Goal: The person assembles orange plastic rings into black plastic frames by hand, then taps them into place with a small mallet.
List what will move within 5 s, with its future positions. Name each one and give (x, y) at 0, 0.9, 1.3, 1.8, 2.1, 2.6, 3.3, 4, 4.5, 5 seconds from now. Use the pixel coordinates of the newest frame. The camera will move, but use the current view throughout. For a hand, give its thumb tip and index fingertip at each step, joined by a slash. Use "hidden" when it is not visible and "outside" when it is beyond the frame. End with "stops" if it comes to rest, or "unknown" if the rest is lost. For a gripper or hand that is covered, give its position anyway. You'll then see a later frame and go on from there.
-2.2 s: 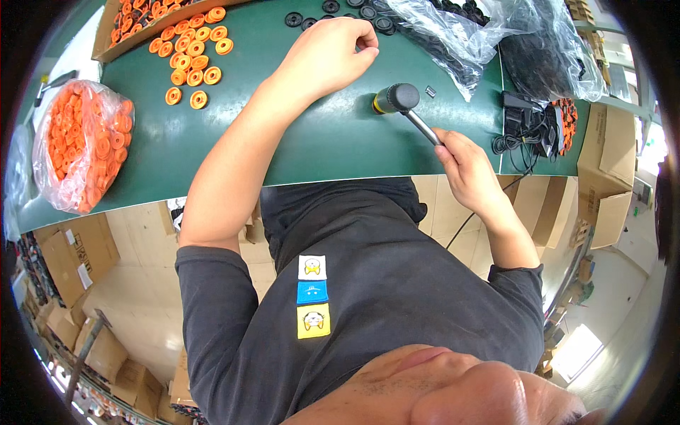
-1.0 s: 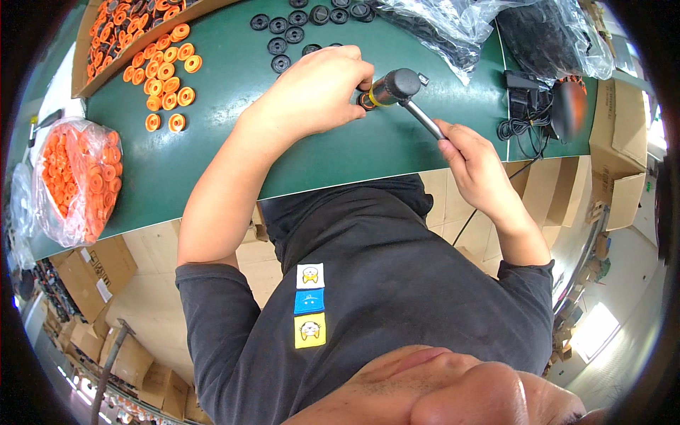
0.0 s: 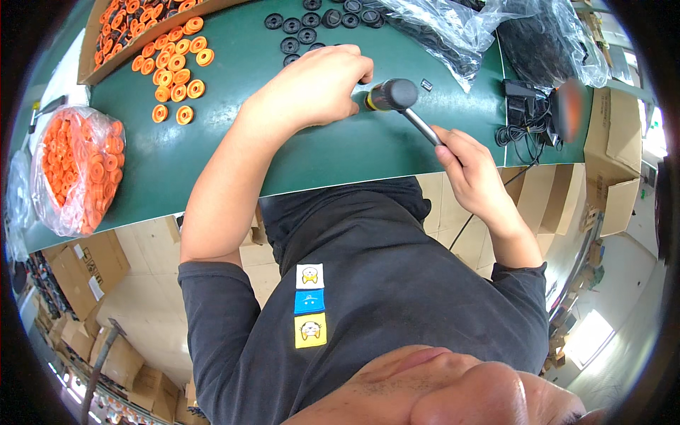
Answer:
small black and yellow mallet: (416, 120) (425, 121) (448, 97) (447, 97) stops
black and orange round assembly: (372, 103) (372, 103) (373, 98) (372, 97) (403, 88) (418, 90) (420, 87) (408, 60) (407, 62) (398, 90)
left hand: (349, 101)/(359, 78) (348, 100)/(358, 77) (368, 109)/(369, 83) (364, 109)/(367, 85) (387, 106)/(405, 87) (396, 106)/(427, 80) (415, 96)/(422, 74) (395, 72)/(408, 51) (398, 77)/(411, 53) (390, 100)/(398, 86)
right hand: (440, 149)/(431, 129) (448, 150)/(441, 131) (458, 127)/(455, 112) (452, 122)/(450, 108) stops

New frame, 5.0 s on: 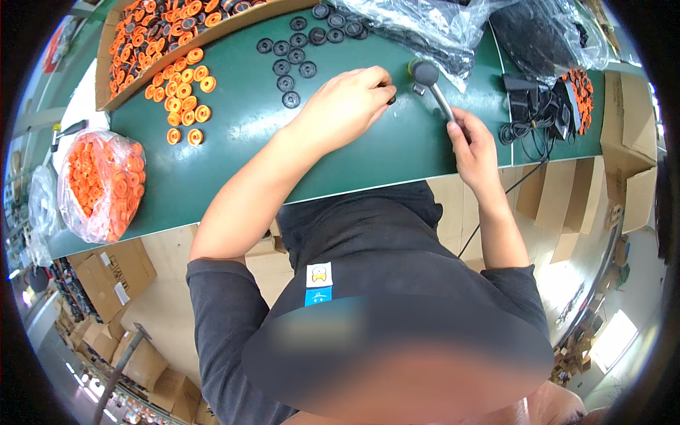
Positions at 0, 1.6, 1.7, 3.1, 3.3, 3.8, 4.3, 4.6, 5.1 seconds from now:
small black and yellow mallet: (440, 98) (437, 117) (434, 119) (442, 105) (435, 112) (422, 120) (437, 80) (469, 109) (469, 109)
black and orange round assembly: (389, 98) (389, 103) (389, 103) (387, 105) (387, 105) (393, 104) (399, 103) (393, 87) (377, 66)
left hand: (384, 108)/(391, 94) (379, 107)/(397, 73) (378, 107)/(397, 73) (387, 113)/(396, 53) (381, 115)/(394, 46) (370, 114)/(384, 43) (388, 121)/(399, 97) (380, 98)/(384, 76) (372, 81)/(367, 61)
right hand: (450, 124)/(448, 112) (458, 148)/(450, 128) (456, 148)/(448, 128) (462, 138)/(454, 118) (455, 142)/(447, 122) (445, 147)/(436, 129) (455, 102)/(455, 86) (400, 98)/(401, 69) (374, 72)/(375, 47)

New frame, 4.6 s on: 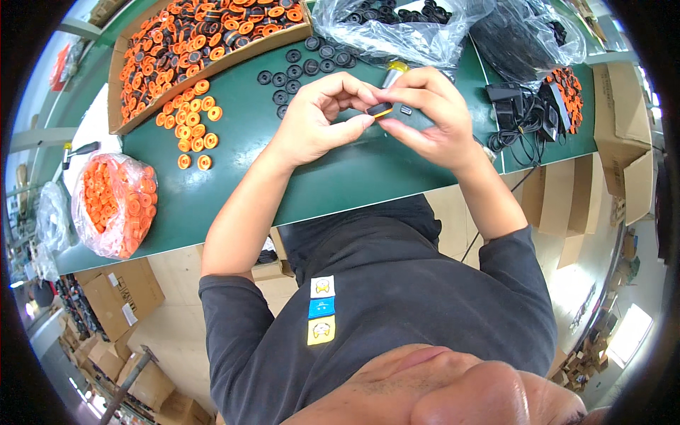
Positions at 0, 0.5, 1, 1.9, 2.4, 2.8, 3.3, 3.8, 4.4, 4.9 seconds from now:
black and orange round assembly: (379, 110) (364, 93) (360, 103) (363, 92) (360, 88) (358, 89) (362, 94) (367, 96) stops
left hand: (369, 122)/(371, 102) (360, 107)/(355, 88) (357, 109)/(354, 92) (357, 101)/(350, 81) (351, 96)/(345, 78) (349, 95)/(347, 79) (356, 104)/(351, 88) (354, 101)/(354, 88) (360, 104)/(359, 98) (364, 106)/(361, 84)
right hand: (387, 121)/(385, 94) (362, 99)/(362, 76) (365, 109)/(363, 90) (369, 99)/(367, 80) (365, 101)/(366, 76) (364, 98)/(364, 79) (365, 102)/(369, 85) (372, 104)/(374, 88) (364, 109)/(370, 75) (364, 113)/(366, 83)

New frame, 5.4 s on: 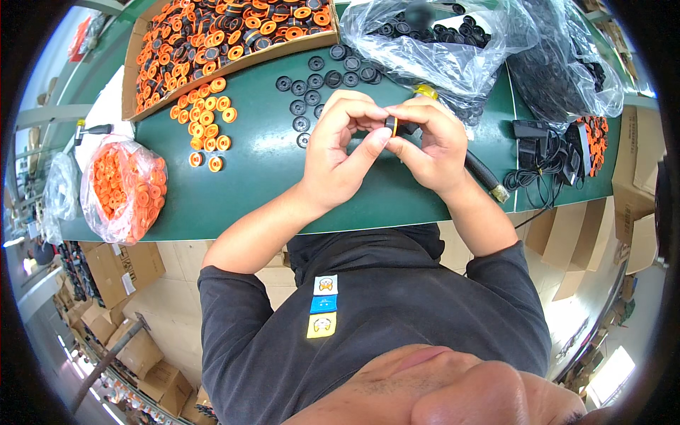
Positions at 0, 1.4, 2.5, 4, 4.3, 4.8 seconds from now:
black and orange round assembly: (391, 125) (388, 122) (382, 114) (383, 110) (384, 107) (385, 114)
left hand: (384, 136)/(382, 115) (381, 133)/(379, 112) (383, 125)/(375, 102) (381, 121)/(380, 104) (380, 123)/(373, 96) (380, 128)/(372, 103)
right hand: (383, 143)/(388, 114) (385, 133)/(403, 112) (381, 123)/(389, 110) (386, 117)/(384, 101) (392, 115)/(392, 102) (393, 120)/(392, 99)

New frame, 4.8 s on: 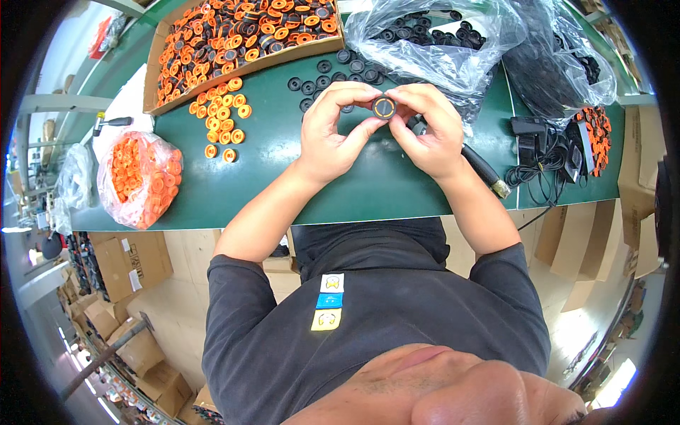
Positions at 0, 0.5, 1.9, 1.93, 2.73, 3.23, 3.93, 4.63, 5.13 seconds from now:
orange plastic ring: hidden hidden hidden hidden (295, 78) (363, 93) (367, 92) (369, 97) (372, 97)
round black plastic frame: hidden hidden (346, 103) (346, 103) (363, 98) (374, 88) (374, 89) (374, 94) (372, 95)
left hand: (381, 121)/(372, 97) (379, 123)/(372, 96) (284, 127)/(273, 104) (283, 130)/(272, 107) (298, 85)/(296, 74) (364, 103)/(362, 80) (363, 103)/(368, 80) (360, 102)/(372, 84) (358, 103)/(366, 84)
right hand: (393, 114)/(390, 93) (394, 116)/(389, 93) (363, 133)/(354, 115) (363, 130)/(353, 111) (370, 99)/(357, 88) (374, 102)/(372, 74) (373, 106)/(376, 77) (371, 110)/(380, 82) (366, 110)/(378, 87)

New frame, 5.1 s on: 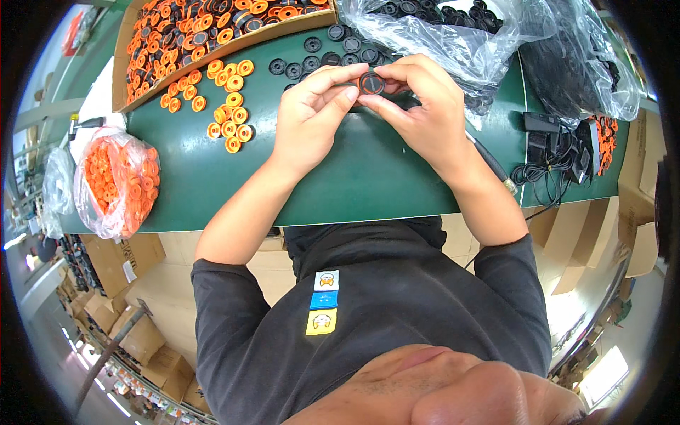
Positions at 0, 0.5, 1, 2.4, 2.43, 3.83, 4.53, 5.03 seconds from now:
orange plastic ring: (371, 84) (369, 85) (363, 76) (367, 93) (367, 93) (368, 94) (317, 33) hidden
round black plastic frame: (372, 83) (370, 84) (363, 81) (367, 100) (367, 99) (367, 90) (315, 34) hidden
left hand: (354, 91)/(363, 68) (352, 94)/(357, 70) (355, 89)/(354, 66) (357, 107)/(340, 74) (356, 106)/(342, 74) (360, 102)/(365, 78) (312, 36)/(303, 16) (256, 65)/(255, 53)
right hand: (364, 99)/(380, 73) (362, 101)/(378, 77) (362, 95)/(366, 68) (371, 112)/(372, 84) (371, 112)/(372, 84) (371, 97)/(366, 82) (358, 117)/(349, 98) (338, 114)/(320, 95)

